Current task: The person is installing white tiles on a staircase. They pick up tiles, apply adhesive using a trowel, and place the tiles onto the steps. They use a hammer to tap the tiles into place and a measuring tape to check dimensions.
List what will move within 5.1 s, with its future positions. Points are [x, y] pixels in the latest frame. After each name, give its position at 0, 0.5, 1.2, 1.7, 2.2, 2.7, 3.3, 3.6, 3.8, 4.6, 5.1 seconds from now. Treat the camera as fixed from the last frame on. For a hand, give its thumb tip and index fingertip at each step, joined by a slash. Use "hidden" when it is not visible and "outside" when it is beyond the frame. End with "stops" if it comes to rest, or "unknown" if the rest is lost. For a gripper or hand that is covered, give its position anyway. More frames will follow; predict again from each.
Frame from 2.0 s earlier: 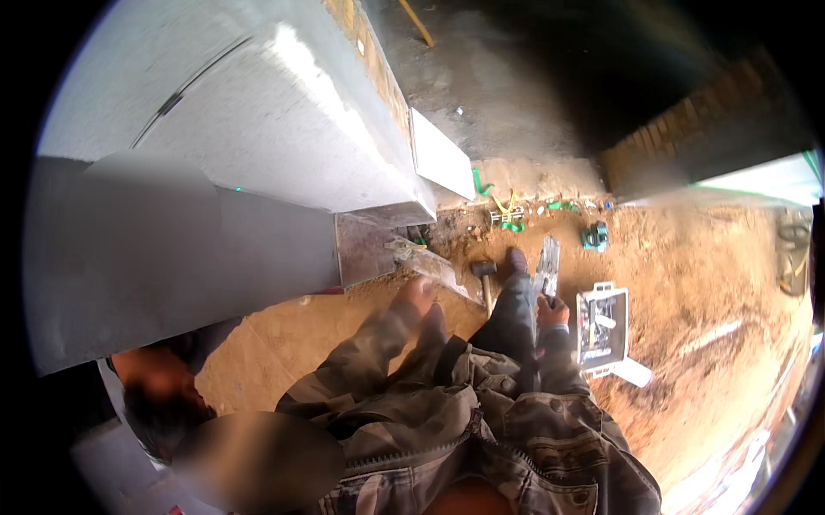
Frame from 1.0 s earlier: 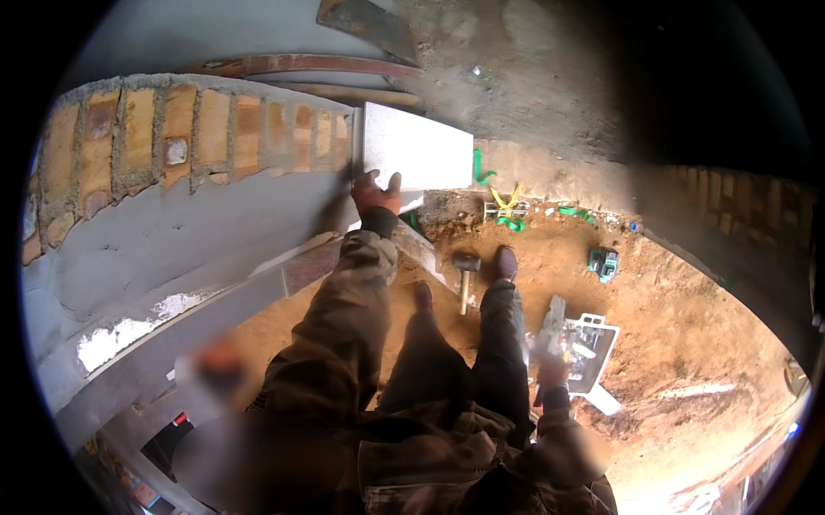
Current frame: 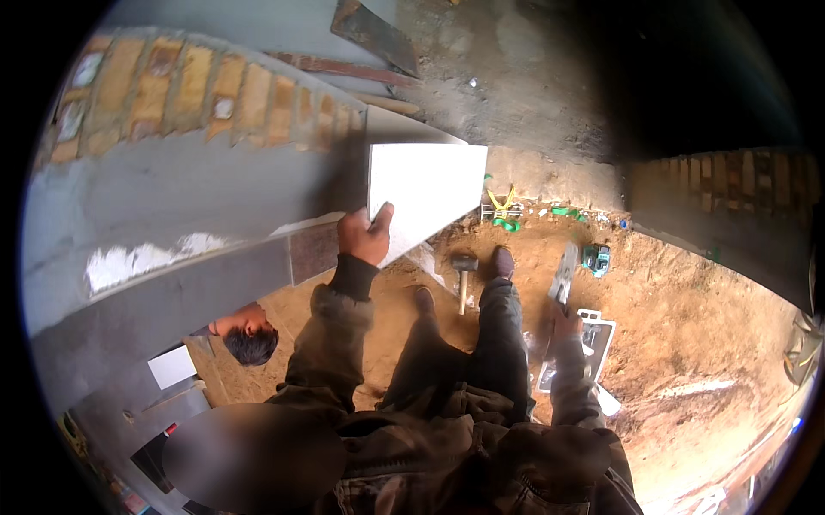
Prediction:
white rectangular tile: [423, 191] [319, 367] [341, 381] [355, 417] [375, 446] [370, 456] [364, 452] [360, 459] [341, 468] [234, 468] [219, 432]
steel trowel with dark handle: [565, 281] [508, 289] [458, 336] [485, 368] [497, 414] [472, 458] [437, 485] [430, 494] [417, 500] [266, 416] [391, 405]
left hand: [390, 209]/[378, 219] [295, 373]/[302, 368] [267, 434]/[270, 426] [288, 455]/[286, 441] [310, 462]/[311, 450] [308, 429]/[309, 420] [314, 415]/[315, 405] [314, 421]/[314, 412] [303, 437]/[306, 430] [226, 461]/[230, 451] [184, 429]/[182, 421]
right hand: [553, 307]/[554, 317] [490, 298]/[493, 306] [455, 327]/[441, 311] [473, 367]/[461, 341] [484, 412]/[478, 386] [458, 460]/[465, 429] [409, 478]/[428, 448] [398, 479]/[416, 453] [382, 477]/[402, 458] [276, 428]/[285, 420] [360, 405]/[369, 409]

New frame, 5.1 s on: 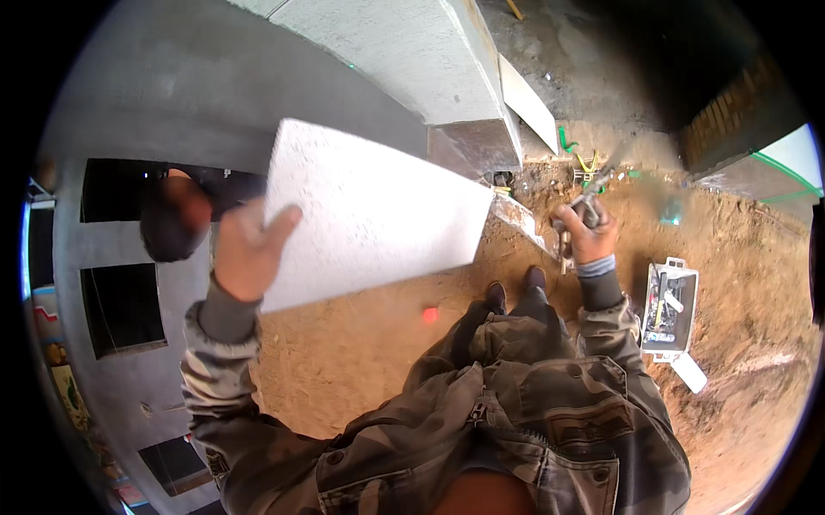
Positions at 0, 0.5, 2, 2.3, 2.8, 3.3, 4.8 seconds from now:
white rectangular tile: [367, 212] [355, 126] [356, 105] [354, 107] [351, 112] [355, 110] [333, 103]
steel trowel with dark handle: [598, 187] [628, 261] [635, 267] [635, 266] [629, 262] [621, 259] [594, 237]
left hand: [292, 211]/[287, 215] [271, 82]/[267, 87] [282, 51]/[272, 55] unknown
right hand: [558, 210]/[567, 217] [599, 278]/[604, 287] [603, 286]/[608, 299] [603, 285]/[607, 297] [600, 280]/[603, 289] [593, 279]/[598, 286] [572, 265]/[577, 267]

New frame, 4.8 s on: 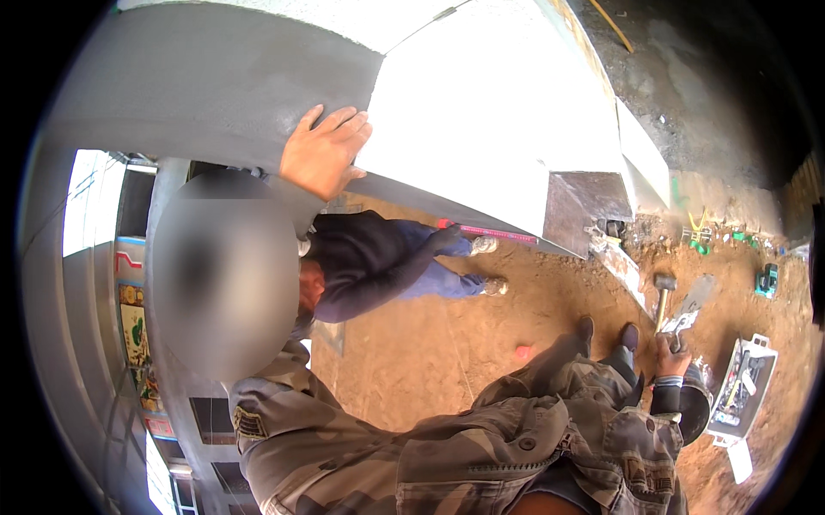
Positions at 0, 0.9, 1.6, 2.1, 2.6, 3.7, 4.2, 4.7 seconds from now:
white rectangular tile: [458, 154] [472, 161] [471, 156] [462, 154] [417, 201] [439, 218] [461, 194] [458, 213]
steel trowel with dark handle: [687, 309] [670, 269] [636, 269] [629, 275] [634, 263] [463, 202] [454, 165] [417, 155]
left hand: [354, 171]/[369, 126] [344, 166]/[368, 122] [340, 164]/[368, 121] [343, 158]/[369, 118] [347, 170]/[350, 146] [369, 177]/[374, 165] [368, 234]/[338, 220] [425, 211]/[395, 206]
right hand: [661, 336]/[666, 337] [654, 283]/[651, 292] [621, 280]/[616, 291] [620, 286]/[619, 296] [623, 287]/[625, 294] [441, 187]/[436, 171] [438, 168]/[444, 157] [420, 167]/[441, 170]

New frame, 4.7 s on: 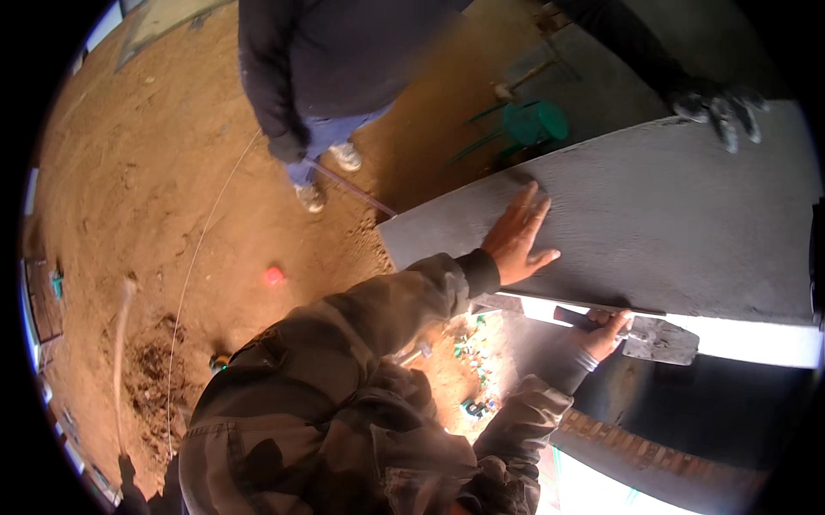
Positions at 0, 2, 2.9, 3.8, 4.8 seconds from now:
white rectangular tile: [567, 309] [550, 304] stops
left hand: [552, 257]/[546, 204] [313, 326]/[309, 324] [315, 337]/[310, 331] [354, 321]/[350, 319] [488, 448]/[484, 476]

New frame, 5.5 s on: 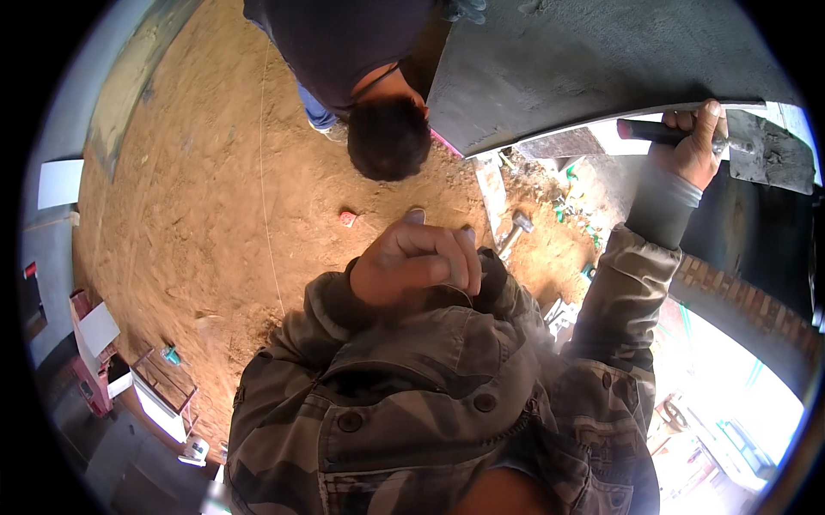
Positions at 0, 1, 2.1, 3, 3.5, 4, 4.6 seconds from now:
white rectangular tile: [619, 126] [640, 123] [641, 125] [616, 127] [634, 119] [645, 119] [681, 84]
steel trowel with dark handle: [748, 149] [739, 145] [739, 151] [753, 129] [741, 135] [740, 130] [734, 108]
left hand: [445, 268]/[455, 289] [441, 236]/[454, 250] [529, 362]/[532, 390] [499, 395]/[516, 409] [465, 245]/[455, 245] [617, 131]/[604, 107] [634, 109]/[617, 103]
right hand: [710, 106]/[702, 109] [712, 96]/[706, 89] [710, 105]/[703, 104] [685, 108]/[699, 94] [690, 95]/[690, 91] [683, 93]/[690, 92] [675, 90]/[680, 86]

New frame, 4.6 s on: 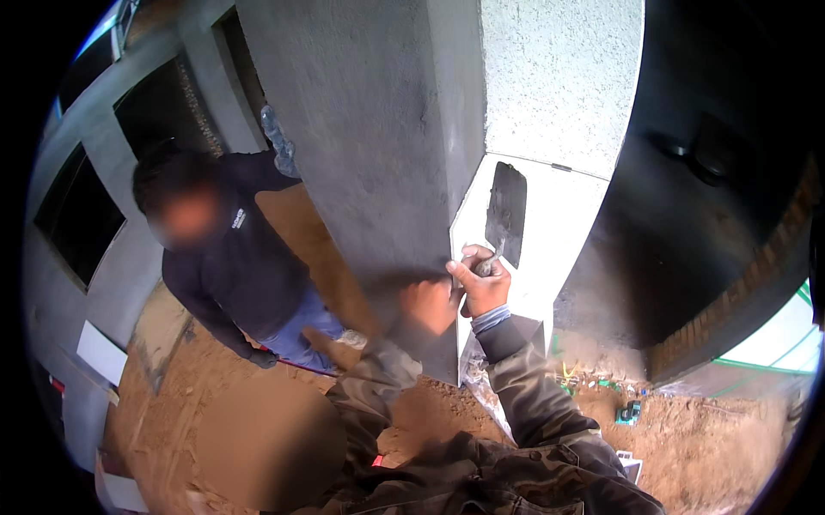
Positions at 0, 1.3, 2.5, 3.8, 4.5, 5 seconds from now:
white rectangular tile: [467, 251] [469, 273] [472, 235] [520, 268] [483, 287] [468, 301]
steel trowel with dark handle: [504, 224] [585, 374] hidden [573, 230] [541, 215] [530, 209]
left hand: [456, 291]/[446, 296] [464, 282]/[453, 290] [462, 264]/[451, 268] [501, 274]/[495, 272] [505, 305]/[492, 278] [494, 302]/[488, 286]
right hand: [451, 264]/[462, 255] [555, 397]/[558, 394] [534, 335]/[541, 322] [507, 264]/[540, 241] [478, 243]/[521, 209] [473, 233]/[504, 205]

